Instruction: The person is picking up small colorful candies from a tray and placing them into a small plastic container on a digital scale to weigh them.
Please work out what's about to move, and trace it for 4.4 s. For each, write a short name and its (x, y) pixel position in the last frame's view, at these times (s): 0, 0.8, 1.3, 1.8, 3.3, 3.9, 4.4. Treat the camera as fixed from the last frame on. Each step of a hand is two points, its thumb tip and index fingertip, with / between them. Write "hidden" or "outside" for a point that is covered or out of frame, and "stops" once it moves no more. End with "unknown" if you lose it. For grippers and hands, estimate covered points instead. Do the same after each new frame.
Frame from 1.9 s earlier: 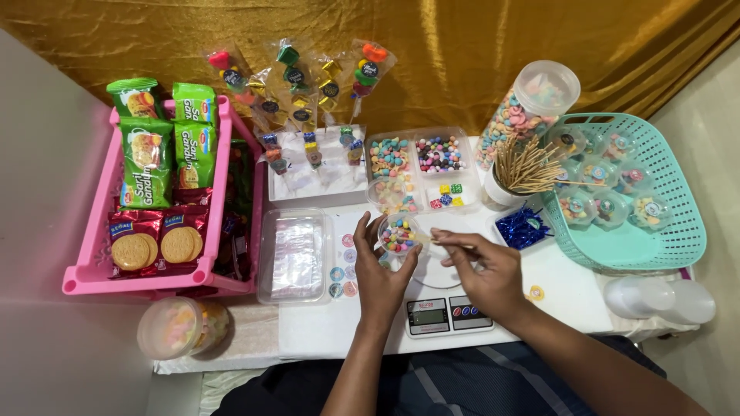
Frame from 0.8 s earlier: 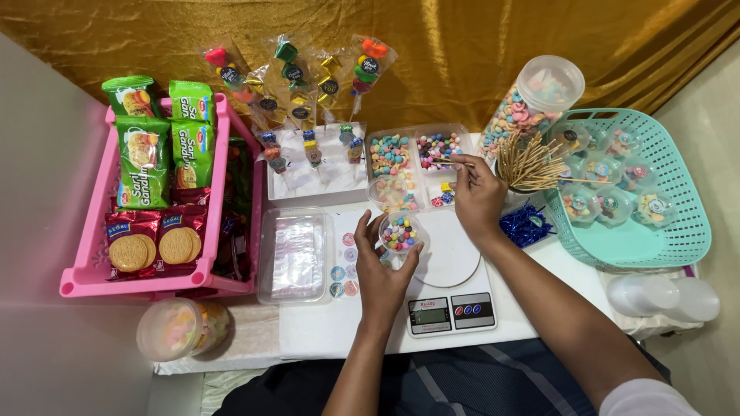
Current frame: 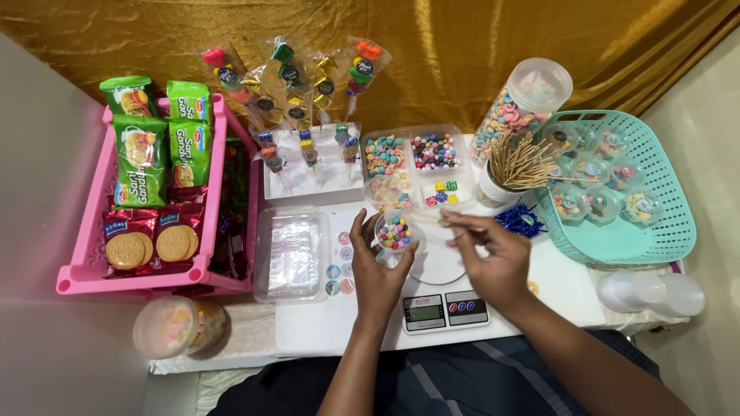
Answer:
small clear plastic candy cup: (394, 233) (397, 233) (418, 248) (425, 252) (414, 267) (429, 280) (429, 281)
small clear plastic spoon: (430, 217) (435, 157) (428, 156) stops
left hand: (415, 247)/(361, 211) (416, 248)/(352, 209) (436, 266)/(376, 215) (438, 272)/(376, 217) (392, 240)/(407, 248) (419, 246)/(425, 270) (411, 248)/(420, 278)
right hand: (454, 227)/(447, 221) (444, 189)/(429, 174) (455, 235)/(438, 215) (462, 228)/(437, 219) (419, 274)/(411, 242) (425, 254)/(422, 261) (424, 256)/(428, 266)

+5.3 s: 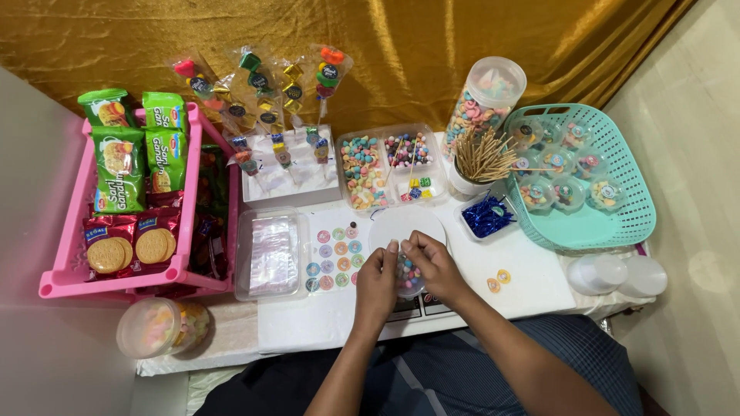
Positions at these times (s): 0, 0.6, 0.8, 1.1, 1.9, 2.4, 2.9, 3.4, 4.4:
small clear plastic candy cup: (407, 274) (403, 273) (405, 273) (408, 272) (406, 274) (408, 275) (407, 271) (388, 259) (409, 248)
left hand: (392, 243)/(396, 273) (388, 241)/(391, 275) (388, 242)/(391, 274) (391, 243)/(393, 274) (390, 243)/(392, 271) (392, 244)/(392, 271) (395, 242)/(397, 271) (368, 239)/(377, 261) (420, 262)/(392, 238)
right hand: (403, 241)/(410, 260) (404, 248)/(399, 260) (413, 244)/(403, 264) (414, 243)/(403, 264) (409, 245)/(405, 263) (407, 247)/(405, 261) (418, 236)/(402, 258) (419, 241)/(408, 237) (430, 246)/(426, 231)

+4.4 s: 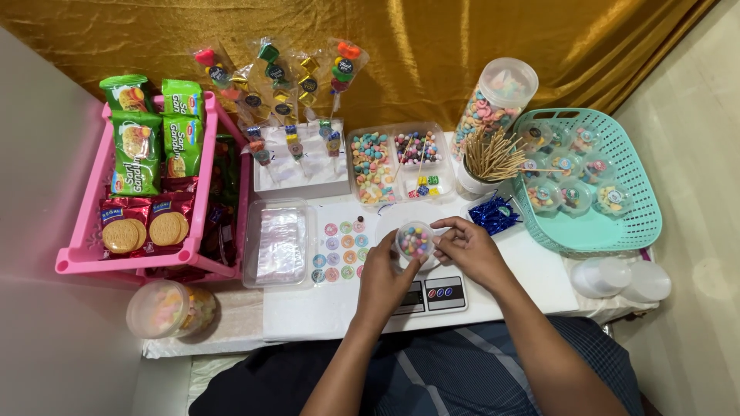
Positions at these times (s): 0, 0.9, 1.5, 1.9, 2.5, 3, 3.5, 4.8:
left hand: (426, 255)/(399, 231) (401, 247)/(397, 233) stops
right hand: (435, 242)/(432, 227) (487, 283)/(506, 253) (482, 290)/(503, 249) (481, 289)/(501, 247) (493, 288)/(490, 266) (502, 285)/(493, 276) (499, 289)/(498, 277) (514, 282)/(510, 264)

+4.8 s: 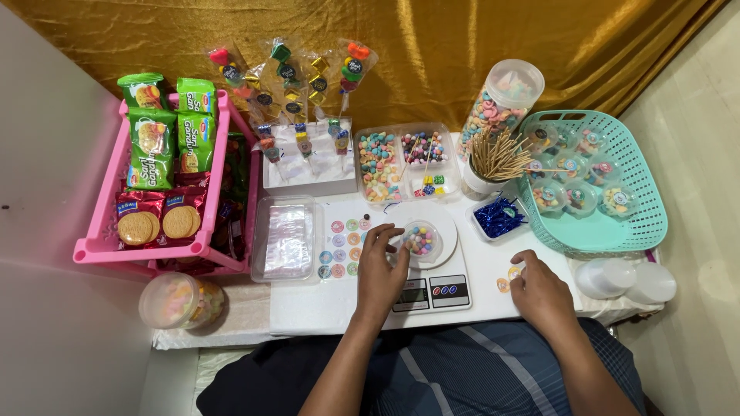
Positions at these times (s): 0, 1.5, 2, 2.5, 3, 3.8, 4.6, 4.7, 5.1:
round yellow sticker: (515, 273) (421, 234) (418, 244) stops
left hand: (406, 244)/(403, 233) (413, 234)/(412, 229) (411, 235)/(415, 239) (411, 237)/(412, 240) (414, 244)/(418, 240) (428, 255)/(415, 225) stops
right hand: (519, 281)/(515, 263) (425, 242)/(425, 214) (423, 246)/(420, 237) (424, 242)/(421, 235) (424, 247)/(422, 236) (429, 236)/(426, 229) stops

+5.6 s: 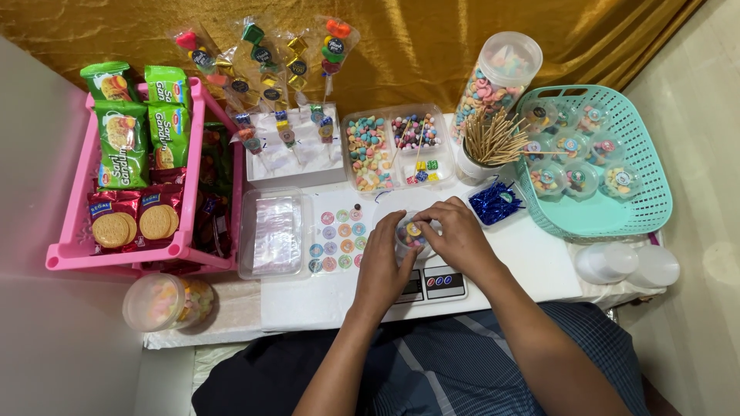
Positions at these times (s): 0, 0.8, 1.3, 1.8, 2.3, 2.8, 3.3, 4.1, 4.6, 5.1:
left hand: (419, 248)/(404, 212) (418, 248)/(405, 213) (417, 248)/(404, 213) (411, 241)/(397, 212) (398, 231)/(391, 220) (415, 244)/(403, 224) (412, 241)/(398, 221) (414, 247)/(398, 223) (403, 239)/(396, 226) (414, 246)/(402, 227)

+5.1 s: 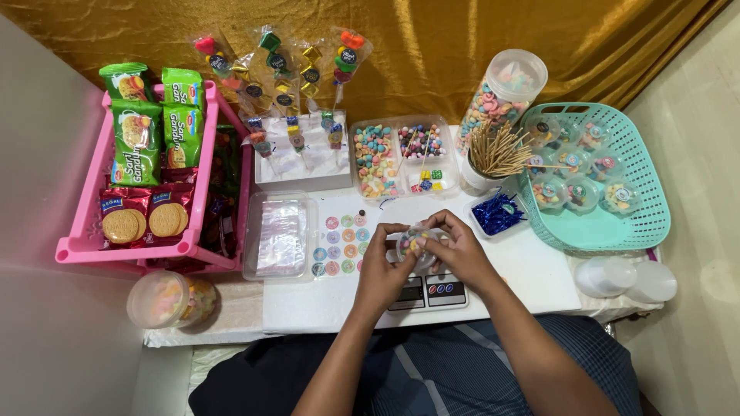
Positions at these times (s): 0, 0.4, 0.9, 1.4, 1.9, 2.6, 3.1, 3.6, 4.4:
right hand: (418, 241)/(426, 230) (411, 256)/(416, 233) (415, 245)/(425, 233) (410, 262)/(415, 236) (414, 246)/(422, 234) (416, 246)/(420, 233) (415, 254)/(415, 234) stops

